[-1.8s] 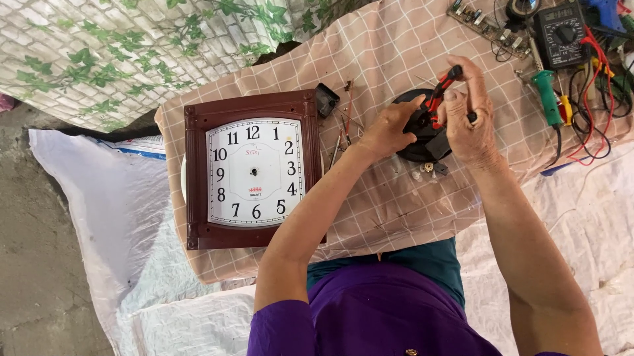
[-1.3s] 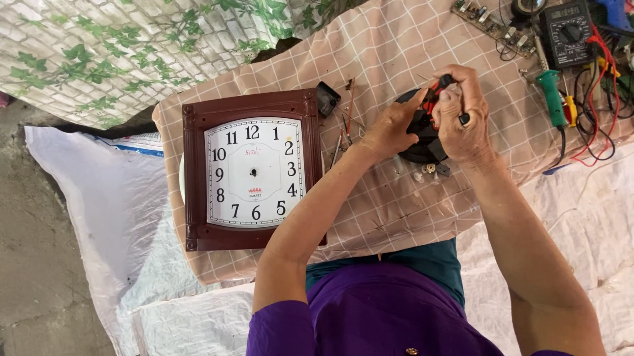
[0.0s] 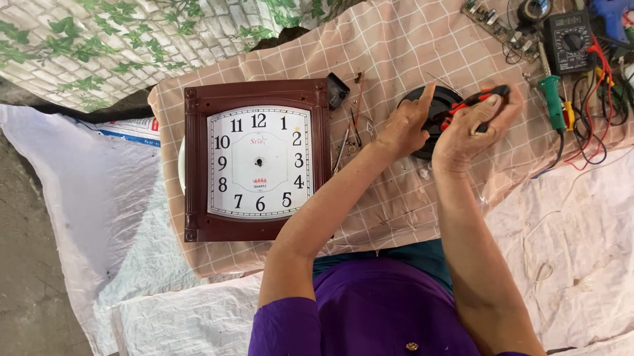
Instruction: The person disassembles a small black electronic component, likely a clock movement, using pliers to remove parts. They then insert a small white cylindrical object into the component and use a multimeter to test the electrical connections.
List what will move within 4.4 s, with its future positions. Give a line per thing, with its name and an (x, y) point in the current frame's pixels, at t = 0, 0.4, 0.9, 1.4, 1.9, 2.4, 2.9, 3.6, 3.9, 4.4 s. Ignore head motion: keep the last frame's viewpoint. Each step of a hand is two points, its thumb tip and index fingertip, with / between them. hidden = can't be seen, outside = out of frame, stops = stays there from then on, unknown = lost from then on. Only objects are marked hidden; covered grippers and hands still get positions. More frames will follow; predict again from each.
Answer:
red and black pliers: (464, 109) (463, 110) (453, 107) (457, 100) (460, 95) (459, 94) (451, 94) (446, 95) (449, 99) (457, 101)
left hand: (422, 133)/(431, 83) (424, 134)/(433, 82) (419, 133)/(433, 82) (420, 134)/(433, 85) (421, 135)/(435, 83) (421, 133)/(435, 81) (421, 134)/(435, 82) (430, 136)/(437, 104) (421, 135)/(431, 88) (420, 135)/(432, 82)
right hand: (500, 101)/(491, 90) (492, 97)/(488, 96) (471, 97)/(460, 91) (476, 87)/(462, 82) (475, 72)/(465, 64) (478, 71)/(468, 65) (465, 75)/(455, 69) (457, 83)/(445, 74) (454, 84)/(442, 77) (486, 77)/(464, 73)

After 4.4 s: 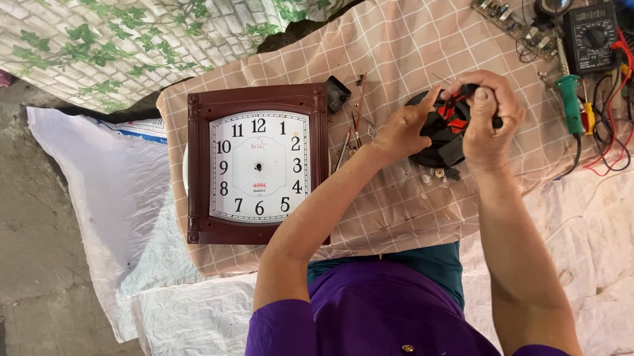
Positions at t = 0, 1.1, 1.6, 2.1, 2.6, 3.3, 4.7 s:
red and black pliers: (452, 111) (464, 128) (471, 122) (461, 120) (464, 116) (467, 111) (459, 113)
left hand: (424, 138)/(437, 84) (426, 138)/(435, 84) (428, 140)/(434, 85) (428, 141)/(435, 84) (457, 125)/(456, 114) (456, 111)/(461, 104) (429, 143)/(437, 105)
right hand: (481, 87)/(461, 80) (523, 111)/(522, 101) (523, 97)/(505, 92) (501, 90)/(481, 84) (488, 93)/(475, 81) (484, 92)/(474, 73) (483, 92)/(455, 86)

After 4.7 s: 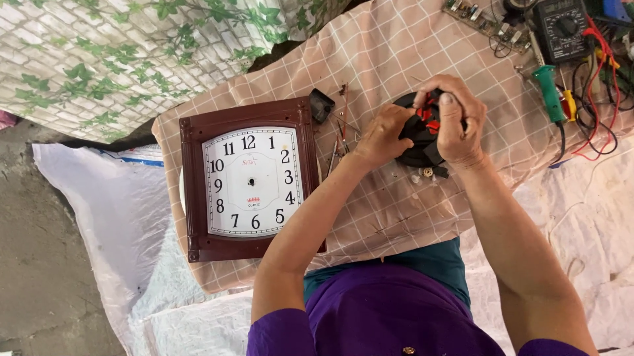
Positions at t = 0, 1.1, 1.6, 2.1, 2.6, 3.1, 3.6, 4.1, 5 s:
red and black pliers: (428, 114) (444, 129) (455, 135) (454, 144) (452, 154) stops
black square clock movement case: (416, 131) (423, 126) (420, 125) (404, 124) (388, 138) (402, 153) (409, 164) (399, 166) (408, 172)
left hand: (414, 143)/(417, 107) (414, 139)/(414, 108) (412, 139)/(415, 110) (400, 142)/(401, 105) (387, 165)/(377, 124) (403, 183)/(386, 138) (412, 196)/(393, 146) (400, 183)/(383, 144) (402, 191)/(403, 165)
right hand: (447, 92)/(422, 89) (500, 108)/(514, 96) (509, 107)/(498, 97) (455, 105)/(445, 98) (410, 134)/(405, 121) (399, 147)/(406, 131) (428, 141)/(426, 115) (416, 170)/(415, 162) (414, 172)/(418, 172)

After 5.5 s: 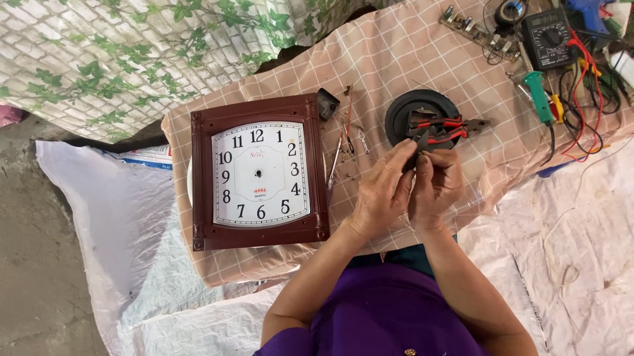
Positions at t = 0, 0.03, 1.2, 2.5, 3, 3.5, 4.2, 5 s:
black square clock movement case: (416, 152) (416, 152) (431, 195) (433, 189) (432, 194) (429, 191) (426, 172) (381, 146)
left hand: (411, 169)/(413, 141) (411, 170)/(407, 138) (442, 237)/(444, 164) (419, 185)/(447, 160) (422, 189)/(449, 164) (417, 180)/(446, 168) (413, 161)/(431, 152) (370, 145)/(376, 128)
right hand: (422, 152)/(422, 156) (424, 152)/(424, 156) (444, 206)/(439, 208) (452, 197)/(450, 175) (434, 199)/(442, 185) (440, 195)/(441, 185) (435, 191)/(443, 167) (466, 145)/(456, 113)

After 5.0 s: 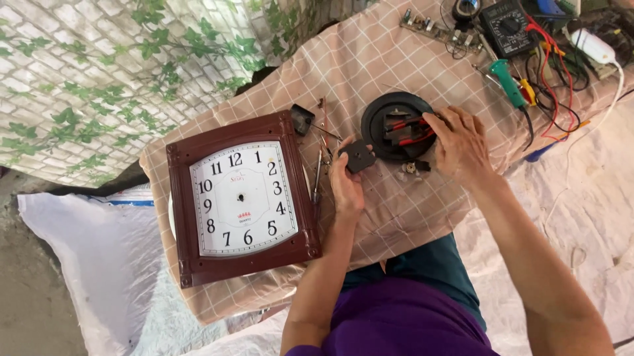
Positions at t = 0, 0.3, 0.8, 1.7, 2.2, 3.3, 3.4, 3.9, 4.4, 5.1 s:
red and black pliers: (416, 130) (425, 131) (452, 97) stops
black square clock movement case: (358, 155) (356, 151) (358, 151) (367, 149) (375, 154) (379, 153) (378, 153) (371, 163) (373, 165) (376, 171)
small black coil module: (423, 166) (423, 166) (423, 166) (423, 166) (423, 167) (408, 161) (407, 160) (380, 175) (375, 180) (383, 171)
left hand: (346, 156)/(350, 138) (343, 148)/(351, 135) (343, 150)/(351, 136) (357, 146)/(364, 137) (363, 150)/(370, 139) (363, 152)/(367, 139) (363, 152)/(369, 139) (356, 154)/(374, 134) (359, 159)/(384, 141) (354, 152)/(392, 150)
right hand: (441, 142)/(426, 113) (442, 140)/(429, 116) (455, 114)/(464, 95) (440, 157)/(441, 146) (420, 169)/(422, 159) (414, 164)/(414, 152) (413, 162)/(413, 148) (386, 173)/(385, 162) (382, 178)/(381, 170) (394, 171)/(394, 165)

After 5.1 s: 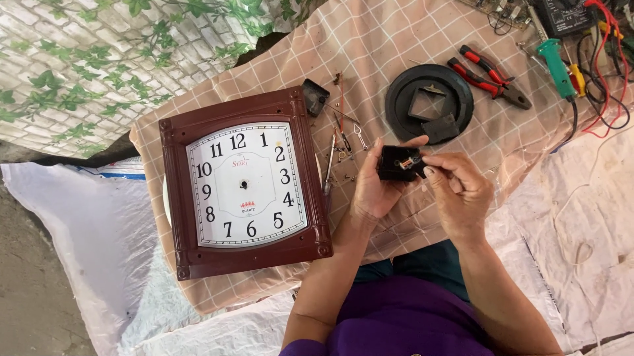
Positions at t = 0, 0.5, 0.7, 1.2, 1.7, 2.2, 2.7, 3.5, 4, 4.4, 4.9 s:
black square clock movement case: (399, 163) (401, 167) (401, 168) (408, 164) (412, 164) (413, 165) (416, 166) stops
small black coil module: (410, 164) (400, 166) (400, 164) (410, 157) (414, 157) (416, 154) (419, 153) stops
left hand: (376, 140)/(420, 139) (384, 143)/(408, 148) (389, 144)/(410, 149) (398, 147)/(412, 153) (400, 145)/(416, 157) (417, 152)/(425, 149) (422, 156)/(426, 152) (409, 144)/(430, 150) (409, 147)/(430, 142) (420, 151)/(425, 143) (415, 154)/(419, 152)
right hand: (426, 166)/(427, 160) (415, 165)/(407, 161) (415, 164)/(407, 160) (412, 164)/(414, 151) (424, 166)/(427, 152) (421, 164)/(424, 153) (423, 163)/(426, 152) (430, 157)/(433, 147) (425, 158)/(434, 152) (426, 156)/(431, 145) (428, 163)/(434, 149)

